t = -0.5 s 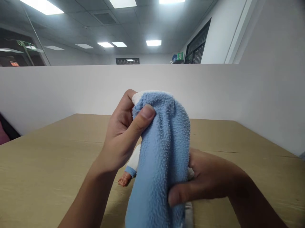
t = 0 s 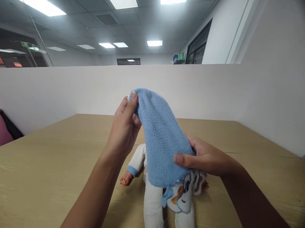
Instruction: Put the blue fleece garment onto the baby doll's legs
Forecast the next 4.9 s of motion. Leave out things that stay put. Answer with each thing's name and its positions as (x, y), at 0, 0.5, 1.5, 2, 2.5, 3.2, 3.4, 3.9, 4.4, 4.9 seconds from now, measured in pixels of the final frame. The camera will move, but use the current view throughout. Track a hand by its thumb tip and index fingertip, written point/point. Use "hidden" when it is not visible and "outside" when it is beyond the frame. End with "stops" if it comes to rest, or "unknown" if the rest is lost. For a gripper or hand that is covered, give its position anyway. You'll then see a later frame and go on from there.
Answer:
blue fleece overalls with elephant patch: (164, 149) (177, 148) (173, 142) (168, 168) (176, 190) (187, 180) (182, 172) (184, 173) (171, 176) (180, 178)
left hand: (137, 91)/(144, 101) (151, 103)/(153, 105) (155, 106)/(153, 107) (169, 130)/(163, 132) (196, 181)/(196, 176) (170, 142)/(171, 134) (170, 160)/(173, 139) (170, 162)/(164, 150) (173, 146)/(173, 141) (171, 167)/(174, 155)
right hand: (175, 162)/(160, 134) (185, 114)/(176, 116) (187, 134)/(203, 159) unknown

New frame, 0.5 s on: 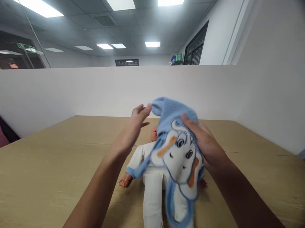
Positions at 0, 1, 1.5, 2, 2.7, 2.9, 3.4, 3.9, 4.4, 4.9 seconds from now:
blue fleece overalls with elephant patch: (176, 149) (172, 143) (167, 169) (175, 191) (185, 180) (181, 172) (183, 173) (170, 177) (179, 179) (180, 172)
left hand: (150, 105)/(152, 106) (153, 107)/(151, 109) (167, 132)/(162, 133) (194, 182)/(194, 176) (169, 143)/(169, 135) (169, 161)/(172, 140) (169, 163)/(163, 151) (171, 147)/(172, 142) (170, 168)/(173, 156) (157, 181)/(154, 167)
right hand: (183, 115)/(174, 117) (186, 135)/(202, 160) unknown

